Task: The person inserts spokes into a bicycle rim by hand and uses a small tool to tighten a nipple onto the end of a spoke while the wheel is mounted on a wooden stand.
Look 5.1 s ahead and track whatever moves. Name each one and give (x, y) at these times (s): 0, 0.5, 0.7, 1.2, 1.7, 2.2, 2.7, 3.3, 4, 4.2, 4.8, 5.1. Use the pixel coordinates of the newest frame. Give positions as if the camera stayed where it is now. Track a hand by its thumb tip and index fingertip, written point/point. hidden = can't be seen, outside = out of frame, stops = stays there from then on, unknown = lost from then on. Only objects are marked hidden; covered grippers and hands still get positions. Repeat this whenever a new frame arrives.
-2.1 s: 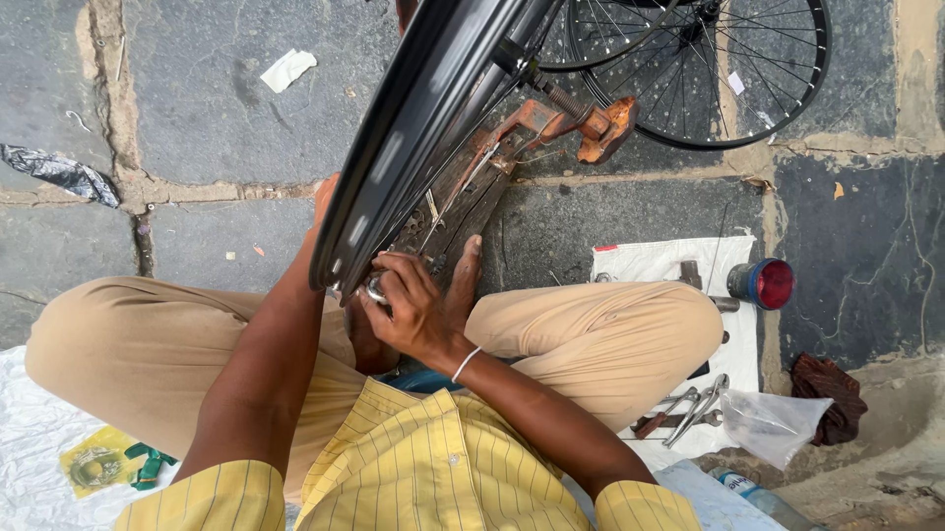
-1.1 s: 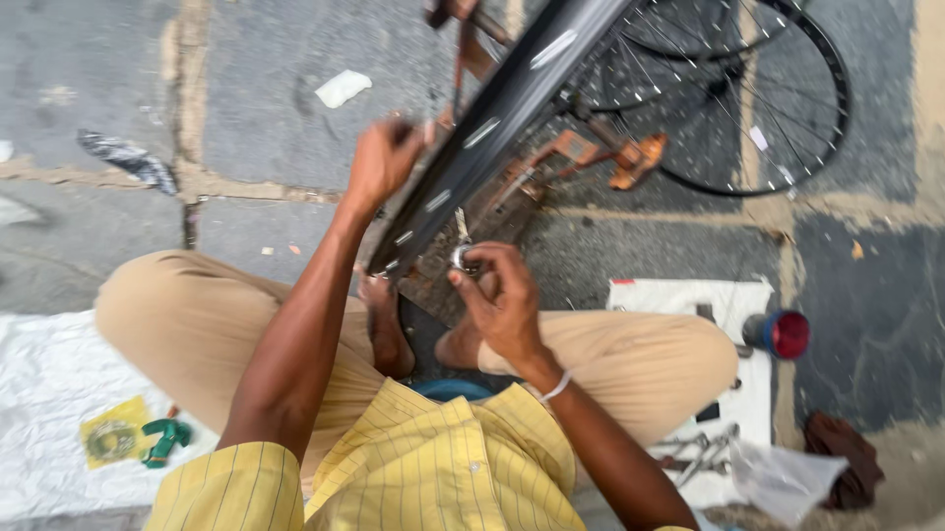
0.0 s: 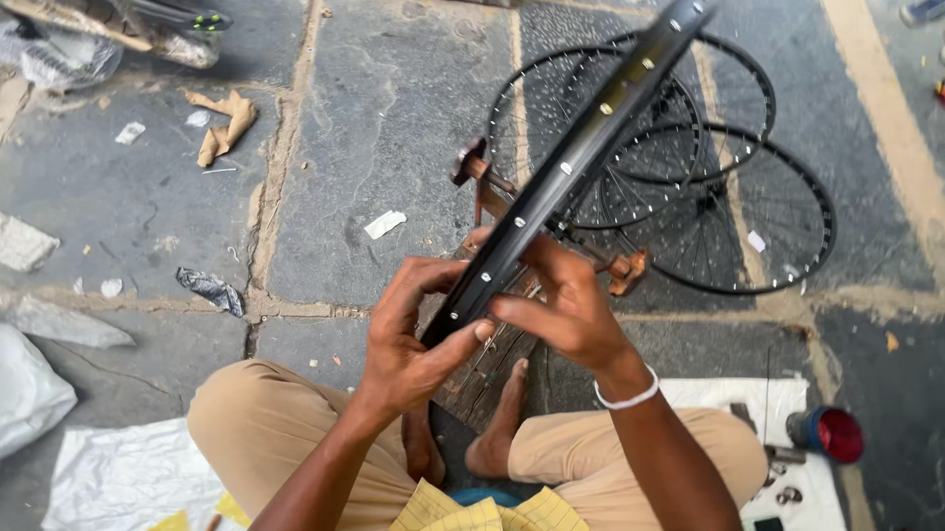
black spoked bicycle wheel: (569, 177) (586, 178) (582, 178) (579, 166) (586, 177) (583, 170) (577, 171) (581, 172) (579, 183) (590, 173) (585, 157) (589, 166)
left hand: (489, 327)/(469, 266) (501, 323)/(501, 256) (512, 313)/(488, 244) (509, 295)/(484, 237) (508, 313)/(492, 260) (512, 301)/(491, 244) (511, 313)/(502, 243) (522, 298)/(503, 213) (513, 312)/(495, 239) (523, 315)/(521, 250) (522, 300)/(513, 233) (527, 298)/(506, 251)
right hand: (501, 308)/(492, 255) (500, 317)/(518, 272) (513, 303)/(507, 245) (491, 276)/(519, 244) (524, 304)/(506, 253) (495, 267)/(535, 246) (519, 288)/(527, 256) (543, 265)/(545, 224) (504, 289)/(547, 264) (535, 287)/(547, 253) (519, 273)/(535, 232) (520, 282)/(520, 235)

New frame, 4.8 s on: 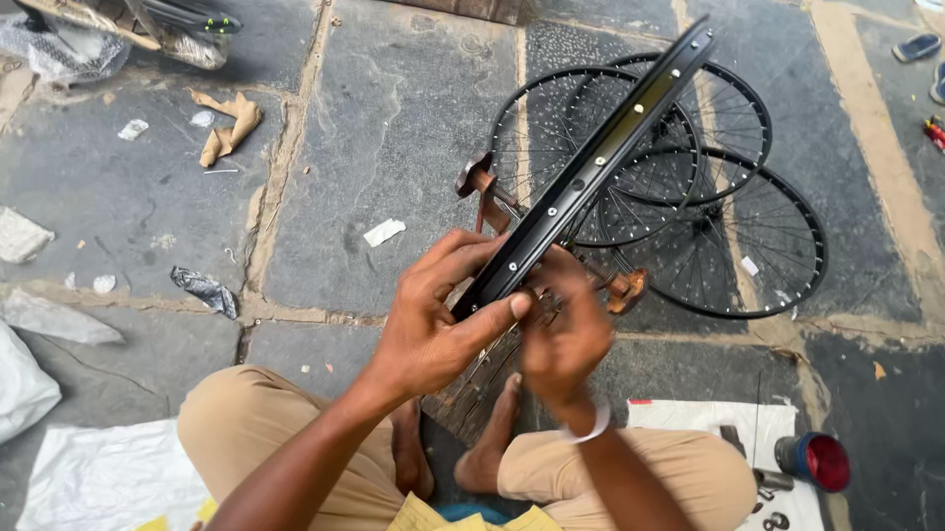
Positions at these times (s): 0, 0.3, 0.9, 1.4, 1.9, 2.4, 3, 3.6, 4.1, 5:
black spoked bicycle wheel: (583, 177) (586, 185) (581, 199) (525, 249) (525, 249) (525, 249) (525, 249) (525, 249) (498, 254) (543, 202)
small round metal spoke key: hidden hidden hidden (545, 380) (511, 388) (492, 389) (408, 415) (407, 424) (463, 385) hidden
left hand: (521, 310)/(514, 245) (525, 309)/(506, 263) (546, 293)/(534, 203) (330, 308)/(352, 314) (444, 333)/(422, 342) (451, 332)/(420, 346) (448, 333)/(421, 346) (447, 331)/(421, 343) (438, 290)/(427, 296) (468, 349)/(445, 304)
right hand: (519, 285)/(534, 246) (519, 293)/(520, 248) (547, 267)/(550, 250) (547, 377)/(548, 380) (513, 393)/(513, 396) (491, 393)/(490, 396) (390, 399)/(409, 401) (387, 409)/(410, 420) (457, 400)/(462, 391) (463, 330)/(461, 288)

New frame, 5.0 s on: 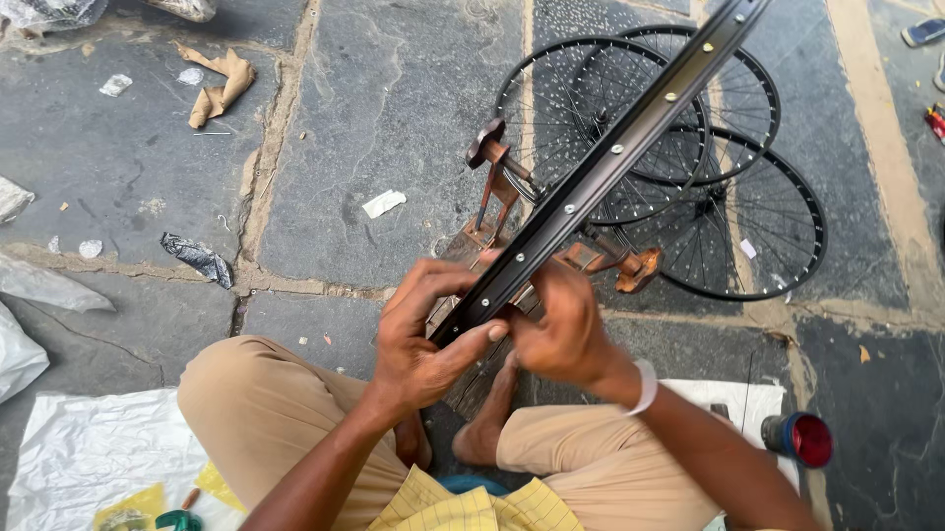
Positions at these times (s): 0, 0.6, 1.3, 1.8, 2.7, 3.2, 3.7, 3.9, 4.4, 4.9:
black spoked bicycle wheel: (594, 177) (585, 174) (593, 174) (597, 183) (516, 222) (500, 231) (501, 237) (502, 237) (574, 226) (506, 241)
left hand: (499, 328)/(476, 281) (514, 311)/(493, 245) (518, 305)/(501, 239) (514, 315)/(501, 257) (351, 304)/(382, 312) (403, 366)/(404, 353) (440, 358)/(428, 346) (440, 357)/(433, 349) (517, 254)/(507, 210) (441, 362)/(430, 340)
right hand: (491, 307)/(490, 263) (520, 291)/(526, 234) (529, 278)/(533, 230) (534, 297)/(500, 270) (509, 318)/(504, 333) (468, 317)/(487, 345) stops

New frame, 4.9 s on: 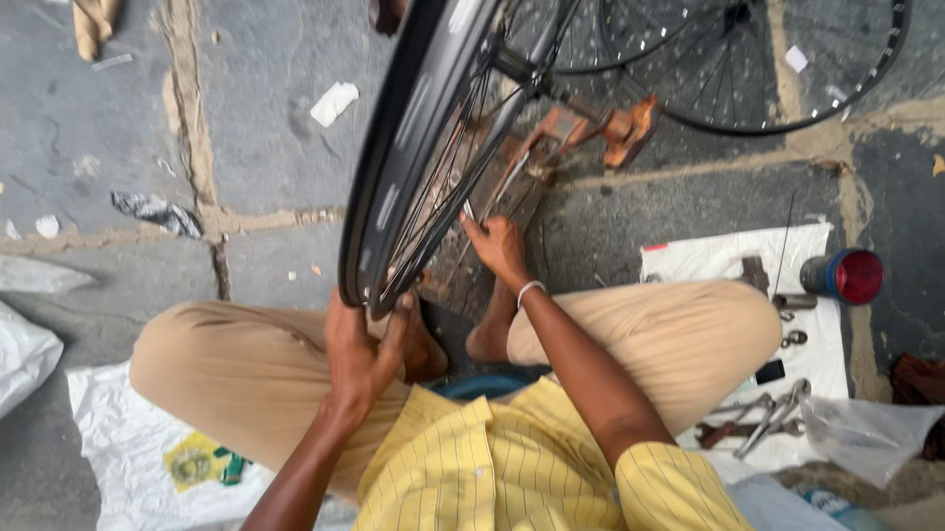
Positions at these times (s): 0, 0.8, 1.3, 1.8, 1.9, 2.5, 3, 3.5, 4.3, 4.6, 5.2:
black spoked bicycle wheel: (450, 133) (461, 96) outside outside outside outside outside outside (502, 6) (500, 7) outside
small round metal spoke key: hidden hidden hidden hidden hidden hidden hidden (420, 212) (434, 127) (430, 167) (453, 165)
left hand: (405, 299)/(386, 277) (403, 305)/(338, 242) (419, 253)/(360, 164) (423, 239)/(358, 153) (422, 241)/(371, 146) (430, 237)/(366, 176) (424, 255)/(277, 98) (421, 237)/(341, 127) (409, 221)/(345, 120) (414, 220)/(354, 121) (427, 237)/(393, 134)
right hand: (462, 221)/(493, 248) (408, 278)/(399, 252) (424, 200)/(420, 143) (374, 204)/(422, 159) (401, 233)/(427, 162) (450, 177)/(456, 142) (442, 192)/(376, 156) (432, 181)/(441, 154) (455, 135)/(452, 79) (435, 191)/(458, 126) (458, 182)/(440, 139)

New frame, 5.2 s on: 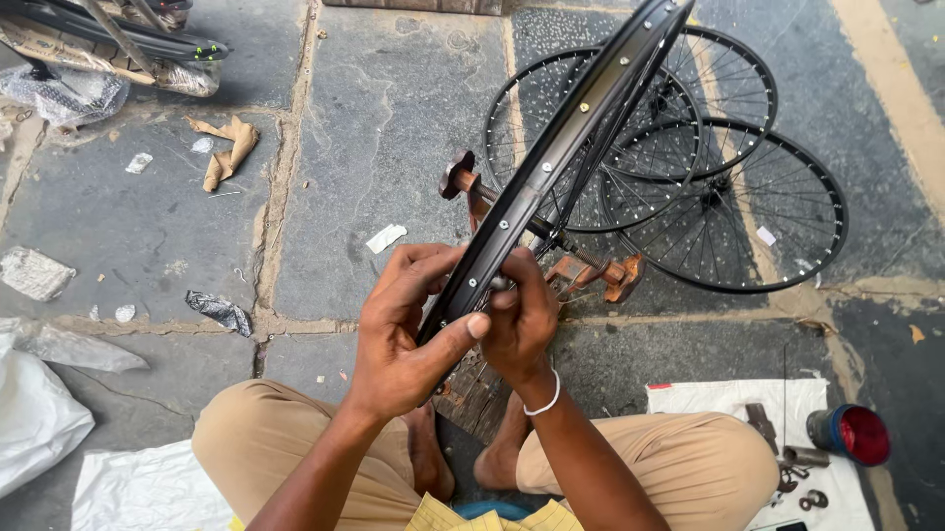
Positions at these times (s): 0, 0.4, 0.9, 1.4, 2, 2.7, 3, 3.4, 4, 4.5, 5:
black spoked bicycle wheel: (554, 177) (559, 178) (558, 180) (558, 179) (511, 235) (499, 260) (499, 264) (497, 265) (496, 263) (501, 260) (527, 190)
small round metal spoke key: (499, 283) hidden hidden hidden (497, 352) (484, 347) (484, 348) (484, 349) (483, 349) (464, 371) hidden
left hand: (481, 323)/(467, 257) (481, 320)/(463, 276) (486, 322)/(467, 243) (486, 324)/(457, 288) (340, 322)/(378, 329) (406, 385)/(410, 366) (407, 395)/(409, 367) (409, 395)/(410, 369) (443, 388)/(434, 381) (421, 407)/(385, 360) (462, 333)/(429, 280)
right hand: (502, 293)/(491, 266) (512, 254)/(493, 268) (487, 310)/(492, 263) (503, 269)/(481, 275) (497, 358)/(501, 352) (481, 359)/(483, 346) (482, 360)/(484, 347) (483, 361)/(484, 347) (482, 362)/(483, 350) (464, 389)/(469, 365) (474, 321)/(443, 273)

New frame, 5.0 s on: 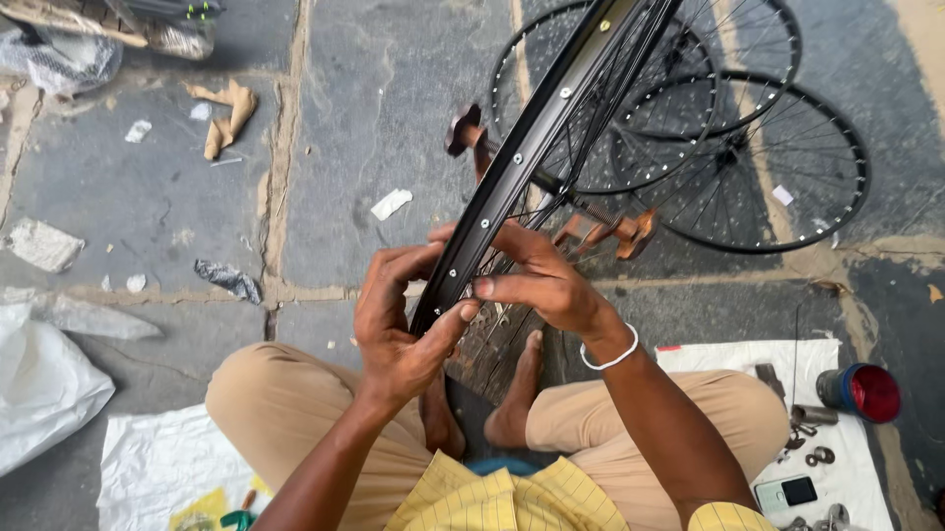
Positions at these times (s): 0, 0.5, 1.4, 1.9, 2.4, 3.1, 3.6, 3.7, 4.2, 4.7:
black spoked bicycle wheel: (539, 148) (542, 146) (532, 168) (508, 245) (522, 245) (502, 242) (496, 253) (494, 252) (516, 216) (504, 196)
left hand: (472, 303)/(436, 248) (471, 301)/(448, 243) (381, 275)/(416, 254) (421, 352)/(452, 345) (473, 355)/(448, 359) (450, 327)/(449, 348) (423, 362)/(444, 352) (426, 364)/(444, 345) (451, 276)/(437, 278) (550, 102)/(560, 56)
right hand: (484, 290)/(450, 240) (457, 263)/(460, 229) (474, 309)/(456, 260) (443, 410)/(450, 383) (447, 390)/(454, 371) (441, 389)/(448, 371) (444, 396)/(448, 375) (444, 396)/(450, 376) (475, 338)/(485, 304) (531, 164)/(512, 156)

